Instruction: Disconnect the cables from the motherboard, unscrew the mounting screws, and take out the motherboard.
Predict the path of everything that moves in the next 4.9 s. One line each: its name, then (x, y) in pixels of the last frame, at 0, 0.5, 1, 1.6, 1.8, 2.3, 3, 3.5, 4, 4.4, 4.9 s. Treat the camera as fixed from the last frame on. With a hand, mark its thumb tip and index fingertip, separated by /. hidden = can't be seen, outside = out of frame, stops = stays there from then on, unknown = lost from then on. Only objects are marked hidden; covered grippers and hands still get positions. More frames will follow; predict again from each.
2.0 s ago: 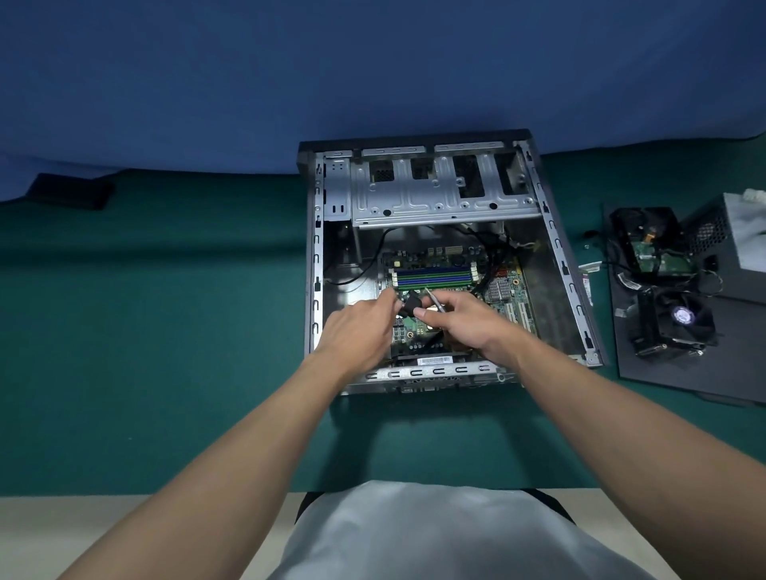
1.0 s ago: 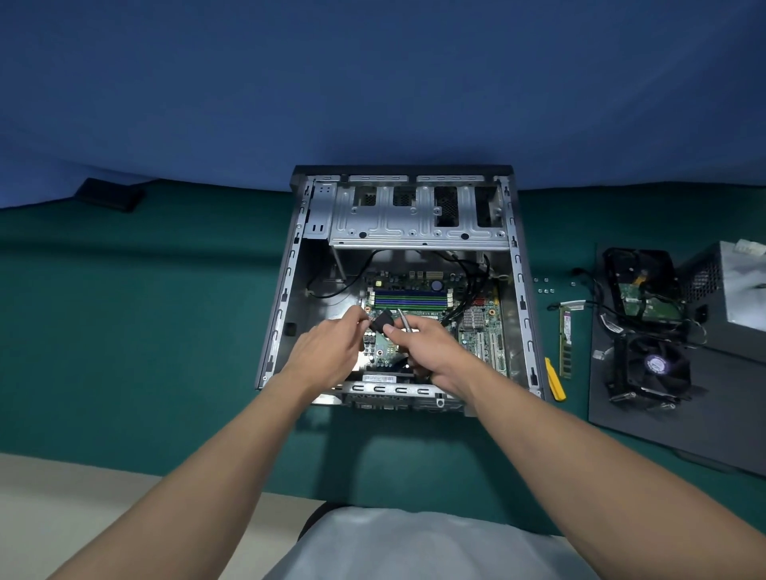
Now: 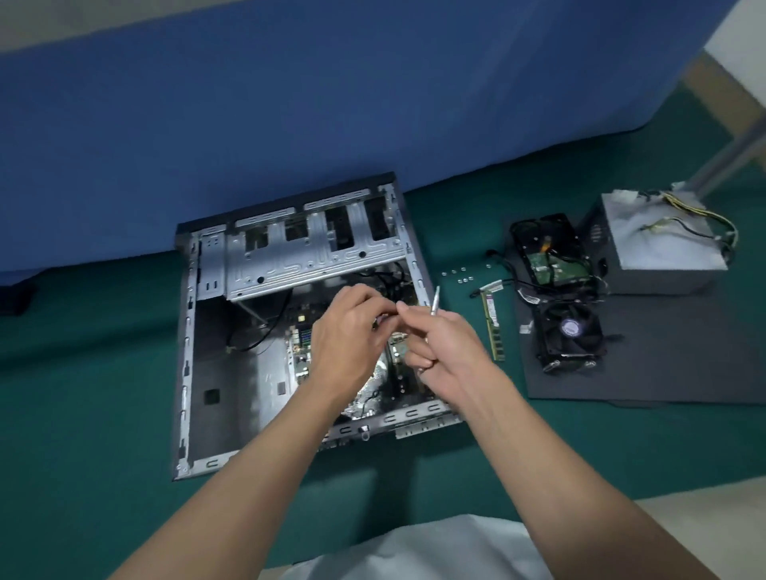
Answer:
green motherboard: (365, 365) (365, 365) (365, 365) (365, 365) (353, 366) (354, 362) (338, 347) (325, 340) stops
thin silver screwdriver: (434, 304) (493, 334) (477, 376) hidden hidden hidden hidden hidden hidden hidden hidden
small black speaker with wire: (385, 321) hidden hidden hidden hidden (288, 382) (288, 382) hidden hidden hidden (293, 401)
left hand: (395, 318)/(391, 313) (467, 327)/(454, 300) (456, 324)/(452, 319) (313, 353)/(307, 339) (292, 359)/(287, 337) (295, 342)/(293, 338) (270, 347)/(268, 333) (285, 399)/(281, 396) (278, 404)/(278, 397) (273, 420)/(274, 419) (285, 388)/(272, 390)
right hand: (394, 311)/(395, 316) (476, 351)/(468, 351) (490, 400)/(483, 384) (363, 322)/(358, 314) (359, 329)/(351, 317) (376, 309)/(363, 316) (375, 307)/(371, 310) (294, 409)/(291, 409) (292, 407)/(304, 403) (282, 404)/(301, 392) (270, 402)/(280, 402)

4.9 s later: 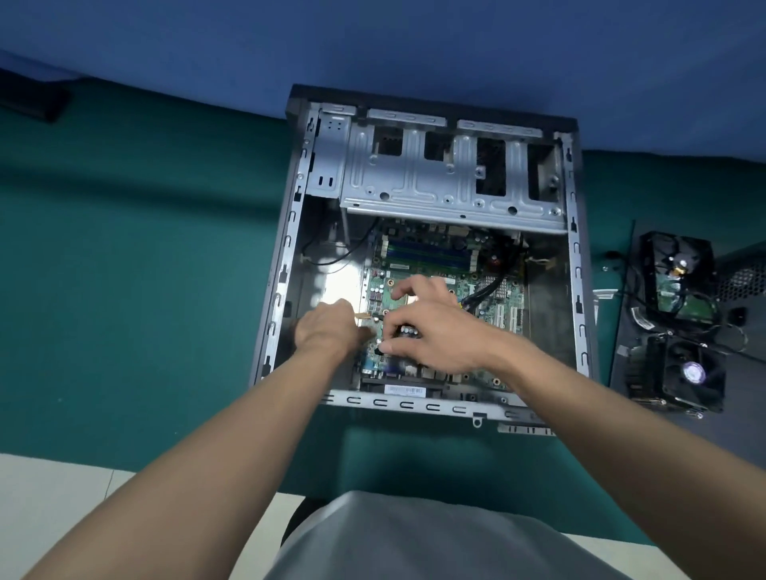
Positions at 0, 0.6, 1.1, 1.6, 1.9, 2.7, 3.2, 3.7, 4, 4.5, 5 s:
green motherboard: (449, 287) (449, 287) (449, 287) (449, 287) (449, 287) (448, 307) (452, 304) (440, 333) (460, 368) (653, 416) outside
small black speaker with wire: (382, 348) (487, 292) (606, 276) (617, 362) (596, 350) stops
black cable with orange connector: (481, 294) (495, 255) (571, 296) (461, 319) (452, 327) (449, 315) (450, 285) (445, 252) (446, 263) (335, 268) (533, 311)
left hand: (358, 325)/(345, 322) (505, 260)/(521, 280) (598, 283)/(568, 242) (432, 277)/(438, 279) (425, 298)/(422, 304) (404, 290)/(408, 301) (419, 261)/(423, 280) (423, 222)/(420, 237) (412, 239)/(411, 251) (370, 277)/(390, 289) (518, 314)/(513, 316)
right hand: (375, 347)/(386, 351) (488, 304)/(475, 282) (627, 273)/(640, 264) (676, 353)/(669, 338) (542, 332)/(529, 320) (452, 360)/(454, 363) (445, 357)/(451, 361) (445, 359)/(433, 310) (482, 379)/(461, 328) outside outside

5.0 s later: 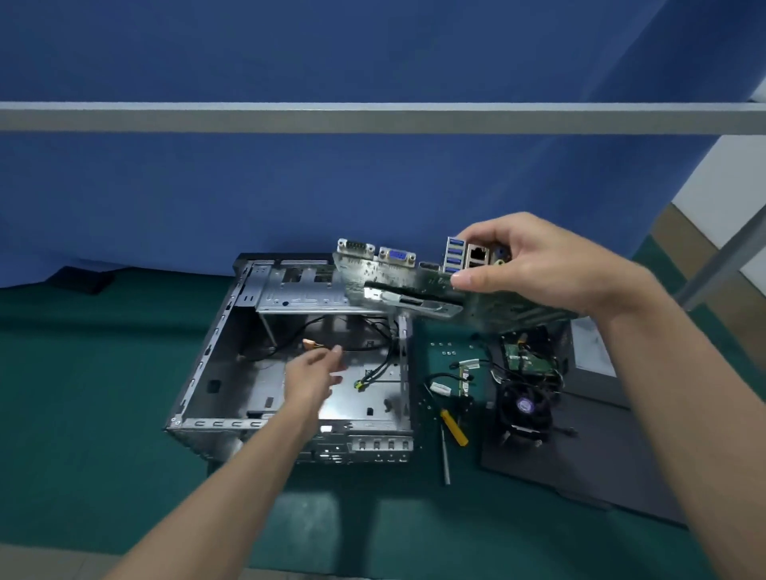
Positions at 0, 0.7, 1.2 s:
green motherboard: (449, 293) (507, 367) (517, 357)
left hand: (337, 347)/(341, 353) (417, 365)/(398, 378) (414, 365)/(398, 379)
right hand: (447, 280)/(445, 271) (490, 412)/(499, 385) (507, 403)/(510, 375)

